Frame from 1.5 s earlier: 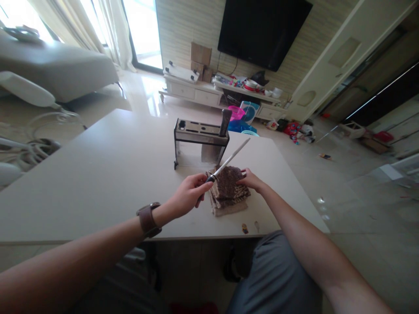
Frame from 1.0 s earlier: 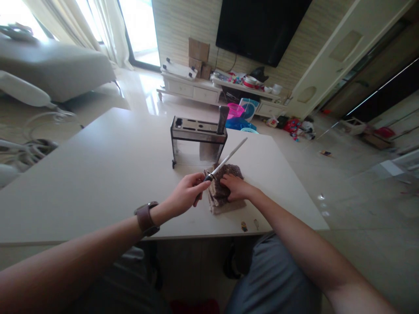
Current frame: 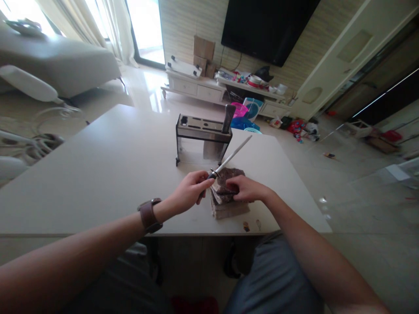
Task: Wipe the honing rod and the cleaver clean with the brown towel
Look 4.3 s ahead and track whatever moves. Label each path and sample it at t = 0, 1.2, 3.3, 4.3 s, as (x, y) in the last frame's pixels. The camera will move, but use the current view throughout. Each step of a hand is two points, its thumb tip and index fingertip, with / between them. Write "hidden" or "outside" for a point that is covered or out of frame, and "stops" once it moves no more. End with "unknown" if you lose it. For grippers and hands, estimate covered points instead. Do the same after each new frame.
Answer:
honing rod with black handle: (225, 163) (217, 182) (163, 176) (162, 177)
steel cleaver with black handle: (215, 143) (215, 143) (215, 143) (207, 64)
brown patterned towel: (230, 192) (230, 201) stops
left hand: (217, 180)/(207, 187) (220, 188)/(215, 197) (175, 180)/(166, 189) (190, 185)/(185, 188)
right hand: (236, 197)/(235, 194) (218, 186)/(211, 186) (226, 131)/(234, 120) (229, 46)/(235, 38)

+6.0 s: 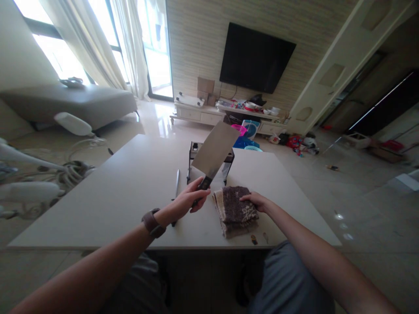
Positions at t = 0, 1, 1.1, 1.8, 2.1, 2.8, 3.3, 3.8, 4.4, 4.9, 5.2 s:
steel cleaver with black handle: (215, 153) (223, 163) (224, 164) (234, 169) (237, 171) (235, 177) (236, 173) stops
brown patterned towel: (236, 208) (240, 176) (247, 177) (249, 186) (248, 186) (266, 175) (260, 180) (250, 186) (249, 188) (252, 186) (262, 178)
right hand: (238, 201)/(238, 198) (239, 177)/(235, 172) (248, 178)/(242, 173) (232, 189)/(232, 183) (234, 185)/(235, 180) (254, 171)/(254, 168) (244, 177)/(245, 174) (231, 190)/(232, 182) (229, 192)/(232, 184) (232, 190)/(234, 182) (244, 180)/(246, 174)

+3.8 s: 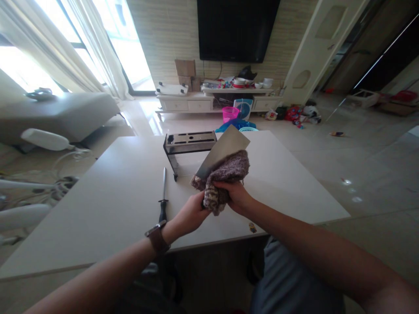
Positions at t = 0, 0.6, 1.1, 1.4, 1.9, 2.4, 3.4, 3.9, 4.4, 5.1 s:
steel cleaver with black handle: (221, 157) (221, 157) (222, 155) (220, 158) (223, 163) (223, 166) (217, 157) (221, 163) (222, 168) (219, 163)
brown patterned towel: (224, 177) (225, 179) (226, 176) (238, 163) (260, 150) (247, 159) (229, 171) (236, 168) (255, 155) (238, 166)
left hand: (213, 206)/(213, 204) (217, 211)/(217, 210) (219, 205)/(215, 206) (216, 201)/(206, 203) (215, 205)/(206, 206) (213, 207)/(205, 208) (215, 201)/(209, 202) (215, 206)/(208, 205) (213, 208)/(205, 207) (212, 204)/(204, 204)
right hand: (213, 182)/(215, 173) (212, 186)/(216, 175) (214, 182)/(218, 172) (227, 168)/(231, 160) (251, 148)/(253, 144) (238, 157)/(240, 152) (222, 167)/(224, 164) (229, 164)/(231, 160) (247, 152)/(249, 149) (232, 161)/(233, 159)

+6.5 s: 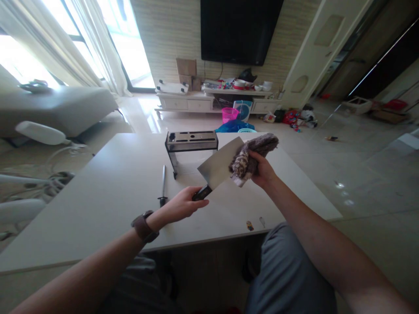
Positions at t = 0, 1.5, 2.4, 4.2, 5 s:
steel cleaver with black handle: (221, 165) (222, 156) (221, 154) (225, 169) (223, 170)
brown patterned towel: hidden (222, 178) (230, 171) (261, 154) (254, 158)
left hand: (211, 202)/(201, 203) (212, 204)/(212, 202) (213, 200)/(208, 200) (213, 208)/(205, 209) (212, 208)/(203, 209)

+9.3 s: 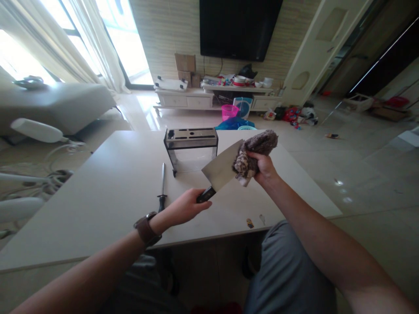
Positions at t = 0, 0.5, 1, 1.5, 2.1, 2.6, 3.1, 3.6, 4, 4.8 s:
steel cleaver with black handle: (223, 167) (220, 166) (224, 164) (217, 157) (222, 161) stops
brown patterned towel: (248, 156) (248, 155) (255, 152) (238, 162) (233, 169) stops

